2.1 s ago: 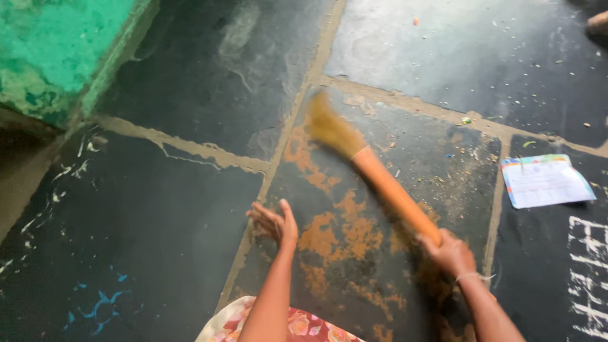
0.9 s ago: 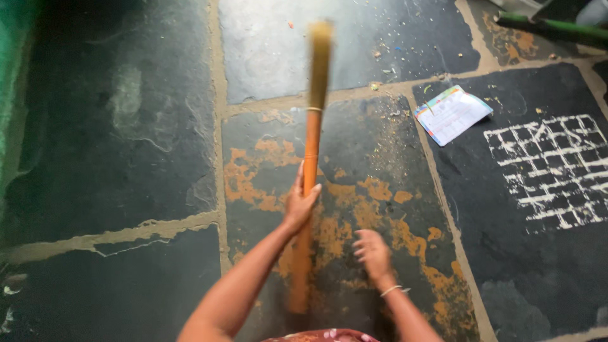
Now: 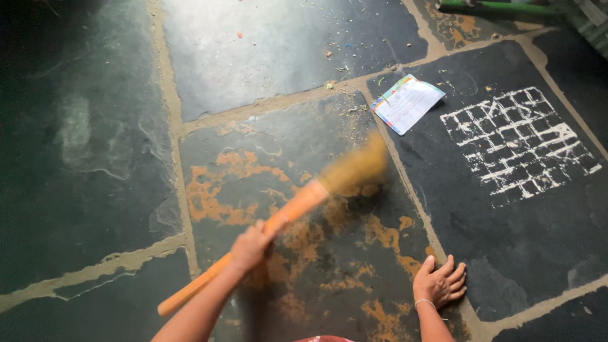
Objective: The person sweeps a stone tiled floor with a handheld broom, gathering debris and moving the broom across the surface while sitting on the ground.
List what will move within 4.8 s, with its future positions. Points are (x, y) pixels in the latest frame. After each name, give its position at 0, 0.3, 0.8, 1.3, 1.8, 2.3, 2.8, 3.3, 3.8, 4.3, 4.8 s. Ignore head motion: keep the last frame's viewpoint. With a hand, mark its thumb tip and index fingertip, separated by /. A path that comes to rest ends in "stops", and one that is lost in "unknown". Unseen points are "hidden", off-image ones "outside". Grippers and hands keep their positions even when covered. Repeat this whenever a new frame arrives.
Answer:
grass broom with orange handle: (285, 217) (285, 230) (321, 245) (282, 178) (253, 201) (327, 237) (333, 213) (297, 175) (373, 278) (341, 193) (354, 210)
white paper with colourful border: (407, 104) (407, 104) (407, 104) (391, 63) (398, 62) stops
left hand: (261, 239)/(282, 217) (259, 251)/(285, 230) (299, 264)/(325, 244) (278, 206)/(277, 182) (246, 221)/(258, 197) (316, 254)/(330, 237) (314, 234)/(336, 216) (292, 200)/(284, 192) (347, 284)/(378, 280) (323, 217)/(334, 197) (344, 227)/(343, 218)
right hand: (432, 256)/(454, 255) (431, 257)/(454, 255) (433, 257)/(454, 254) (433, 256)/(455, 254) (432, 257)/(455, 256) (432, 257)/(454, 255) (434, 259)/(455, 256) (433, 262)/(456, 258) (551, 315)/(551, 303) (535, 314)/(537, 306) (533, 312)/(538, 305)

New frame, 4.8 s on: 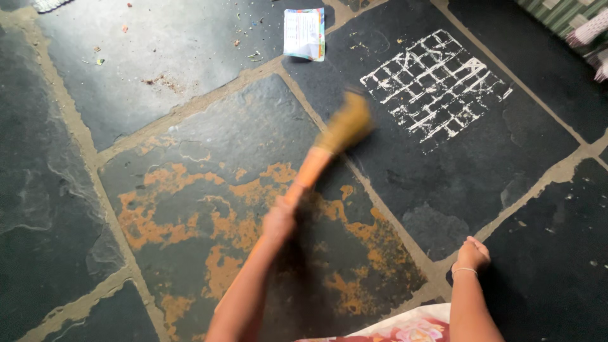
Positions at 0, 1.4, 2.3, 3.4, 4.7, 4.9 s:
grass broom with orange handle: (296, 190) (308, 169) (272, 140) (431, 116) (424, 54) (382, 20)
white paper with colourful border: (304, 34) (304, 34) outside outside stops
left hand: (290, 209)/(287, 201) (298, 185)/(296, 174) (286, 148)/(272, 135) (411, 136)/(428, 123) (417, 63)/(412, 60) (386, 28)/(376, 23)
right hand: (467, 239)/(470, 232) (455, 155)/(473, 144) (425, 138)/(451, 131) (433, 140)/(456, 128) (438, 135)/(463, 121) (440, 137)/(464, 123)

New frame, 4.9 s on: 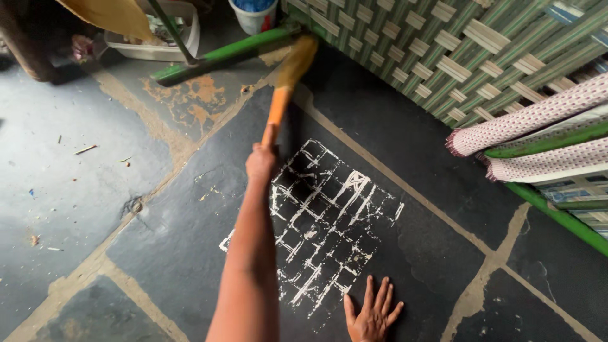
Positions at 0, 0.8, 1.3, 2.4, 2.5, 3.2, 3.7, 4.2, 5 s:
grass broom with orange handle: (270, 136) (282, 214) (173, 253) outside outside outside outside outside (171, 323)
left hand: (276, 146)/(265, 137) (279, 234)/(283, 205) (183, 261)/(167, 259) outside outside outside outside outside outside/(164, 327)
right hand: (345, 296)/(372, 277) (343, 306)/(368, 286) (343, 310)/(371, 292) (288, 283)/(314, 266) (284, 284)/(310, 267) (288, 285)/(315, 270) (291, 285)/(319, 270) (293, 287)/(321, 272) (295, 288)/(324, 273)

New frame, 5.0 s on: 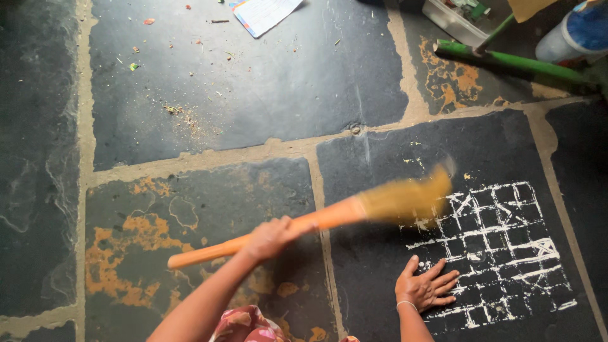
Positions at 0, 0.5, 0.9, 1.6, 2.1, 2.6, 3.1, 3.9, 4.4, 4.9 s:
grass broom with orange handle: (313, 222) (236, 160) (336, 222) (255, 254) (231, 185) (194, 261) (238, 288) (247, 265) (302, 253) (244, 188)
white paper with colourful border: (265, 11) (265, 11) (265, 11) (206, 14) hidden hidden hidden hidden (217, 9) (217, 9)
left hand: (284, 233)/(310, 222) (245, 182)/(237, 160) (314, 232)/(340, 223) (233, 269)/(259, 252) (230, 212)/(228, 188) (182, 294)/(188, 263) (219, 305)/(236, 285) (230, 287)/(248, 264) (294, 267)/(310, 251) (251, 202)/(240, 178)
right hand: (415, 256)/(446, 260) (414, 256)/(445, 260) (416, 256)/(447, 259) (417, 256)/(448, 258) (419, 257)/(451, 261) (418, 256)/(449, 260) (416, 253)/(448, 256) (375, 280)/(420, 247) (367, 289)/(410, 249) (365, 288)/(409, 249)

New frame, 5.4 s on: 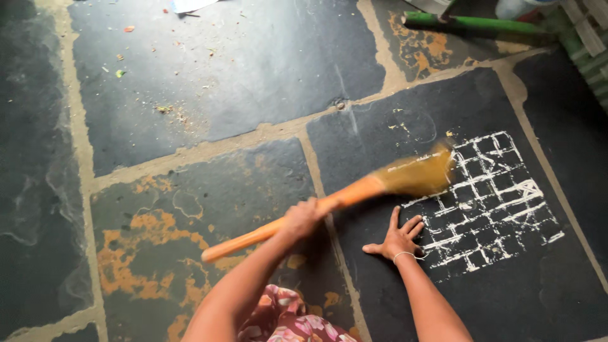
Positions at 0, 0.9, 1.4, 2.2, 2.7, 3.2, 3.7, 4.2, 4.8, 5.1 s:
grass broom with orange handle: (331, 202) (313, 160) (365, 147) (347, 135) (312, 84) (473, 123) (407, 129) (357, 147) (371, 108) (366, 105)
left hand: (315, 214)/(336, 200) (301, 176)/(315, 156) (358, 155)/(380, 142) (333, 152)/(347, 137) (322, 94)/(301, 78) (345, 124)/(299, 99) (344, 126)/(295, 102) stops
right hand: (363, 250)/(399, 206) (366, 252)/(402, 204) (369, 248)/(403, 201) (371, 251)/(406, 206) (319, 162)/(344, 140) (433, 152)/(429, 164) (403, 197)/(414, 194) (379, 202)/(392, 189) (381, 174)/(396, 168) (383, 174)/(396, 165)

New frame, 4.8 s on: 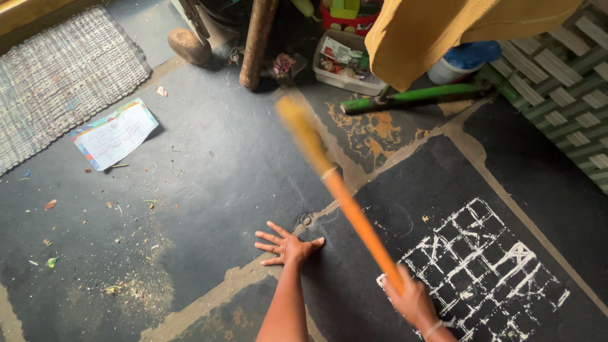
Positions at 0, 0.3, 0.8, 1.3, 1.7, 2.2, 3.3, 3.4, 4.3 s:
grass broom with orange handle: (349, 206) (342, 203) (353, 118) (316, 101) (315, 81) (333, 83) (344, 170) (323, 186) (336, 208)
crumpled red scrap: (283, 65) (283, 65) (283, 65) (281, 88) (277, 96) (281, 100) (252, 147) (251, 146) (192, 186)
clear plastic scrap: (297, 65) (297, 65) hidden hidden hidden hidden (271, 141) (270, 143) (242, 194)
right hand: (385, 280)/(396, 265) (385, 278)/(394, 261) (382, 191)/(398, 173) (345, 152)/(350, 134) (335, 123)/(343, 111) (352, 140)/(361, 121) (359, 221)/(369, 196) (356, 241)/(362, 212) (366, 283)/(374, 250)

